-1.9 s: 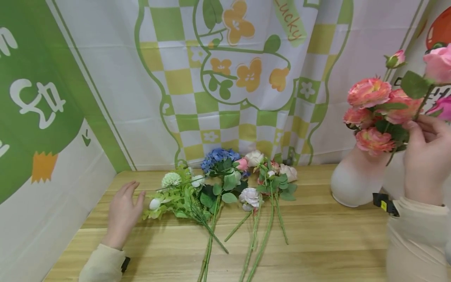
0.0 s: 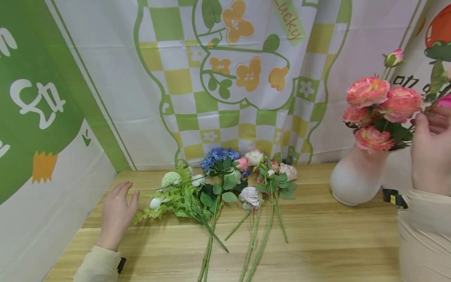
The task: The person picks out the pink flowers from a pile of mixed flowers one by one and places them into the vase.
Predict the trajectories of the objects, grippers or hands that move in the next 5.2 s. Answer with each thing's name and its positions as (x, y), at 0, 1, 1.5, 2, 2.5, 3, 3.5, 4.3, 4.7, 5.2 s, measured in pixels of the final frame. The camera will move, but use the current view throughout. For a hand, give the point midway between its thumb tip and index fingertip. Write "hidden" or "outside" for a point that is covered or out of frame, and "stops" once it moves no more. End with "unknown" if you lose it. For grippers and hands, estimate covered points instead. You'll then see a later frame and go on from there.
light pink rose stem: (440, 86) (440, 104) (440, 100) (439, 101) (436, 113) (434, 121) (433, 126) stops
left hand: (132, 186) (132, 186) (131, 186) (131, 186) (133, 186) (130, 186) (120, 189) (124, 186) (138, 179) (157, 170)
right hand: (417, 109) (406, 125) (412, 119) (416, 116) (408, 125) (403, 136) (401, 138) (401, 138) (383, 147) (356, 149)

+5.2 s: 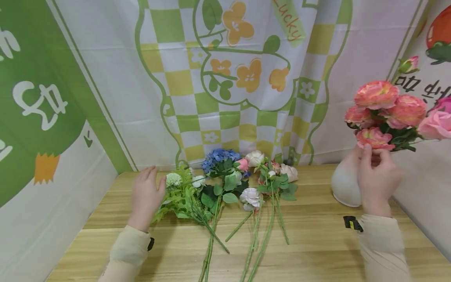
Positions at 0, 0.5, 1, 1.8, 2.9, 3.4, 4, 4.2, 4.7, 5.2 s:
pink rose stem with dark leaves: (240, 166) (240, 166) (240, 166) (240, 166) (240, 166) (241, 162) (245, 144) (246, 136) (241, 125) (222, 125)
left hand: (157, 171) (174, 166) (188, 162) (208, 161) (221, 165) (222, 161) (228, 152) (232, 144) (233, 132) (222, 130)
right hand: (358, 150) (327, 149) (307, 151) (284, 157) (275, 161) (276, 160) (278, 155) (277, 152) (272, 147) (262, 143)

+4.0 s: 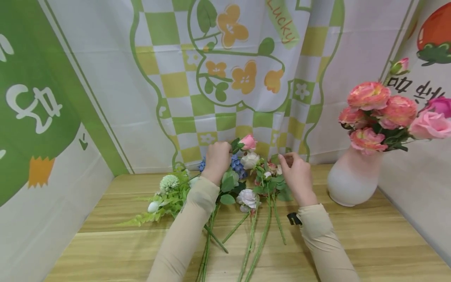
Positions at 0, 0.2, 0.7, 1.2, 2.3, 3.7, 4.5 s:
pink rose stem with dark leaves: (241, 145) (241, 138) (237, 126) (218, 126) (215, 139) (224, 138) (233, 138)
left hand: (224, 153) (228, 146) (229, 134) (218, 131) (222, 146) (231, 145) (221, 147)
right hand: (273, 156) (272, 153) (268, 148) (258, 144) (236, 152) (238, 153) (244, 151)

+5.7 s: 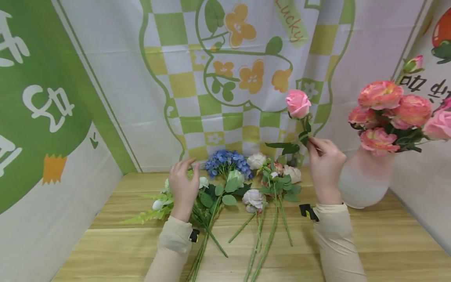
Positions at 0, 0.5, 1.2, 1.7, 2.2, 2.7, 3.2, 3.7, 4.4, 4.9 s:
pink rose stem with dark leaves: (303, 120) (326, 120) (374, 114) (403, 98) (407, 92) (377, 90) (393, 66) (405, 57) (416, 56) (423, 59)
left hand: (192, 161) (185, 167) (176, 171) (173, 174) (166, 175) (164, 175) (159, 175) (151, 178) (142, 181) (140, 182)
right hand: (301, 138) (321, 139) (354, 137) (378, 127) (387, 120) (374, 114) (386, 95) (393, 89) (401, 86) (404, 89)

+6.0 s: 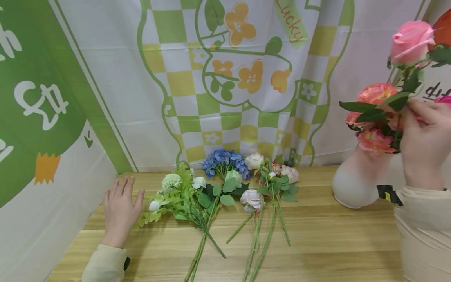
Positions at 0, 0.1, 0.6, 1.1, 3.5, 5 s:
pink rose stem with dark leaves: (407, 74) (405, 76) (400, 87) (409, 79) hidden (433, 91)
right hand: (395, 102) (394, 104) (389, 110) (392, 106) unknown

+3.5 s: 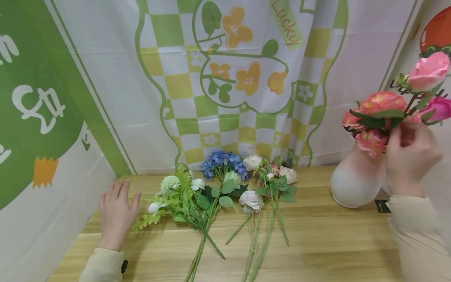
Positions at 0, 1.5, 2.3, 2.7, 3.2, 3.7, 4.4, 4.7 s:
left hand: (131, 185) (135, 183) (166, 168) (183, 163) (203, 162) (227, 166) (258, 176) (262, 183)

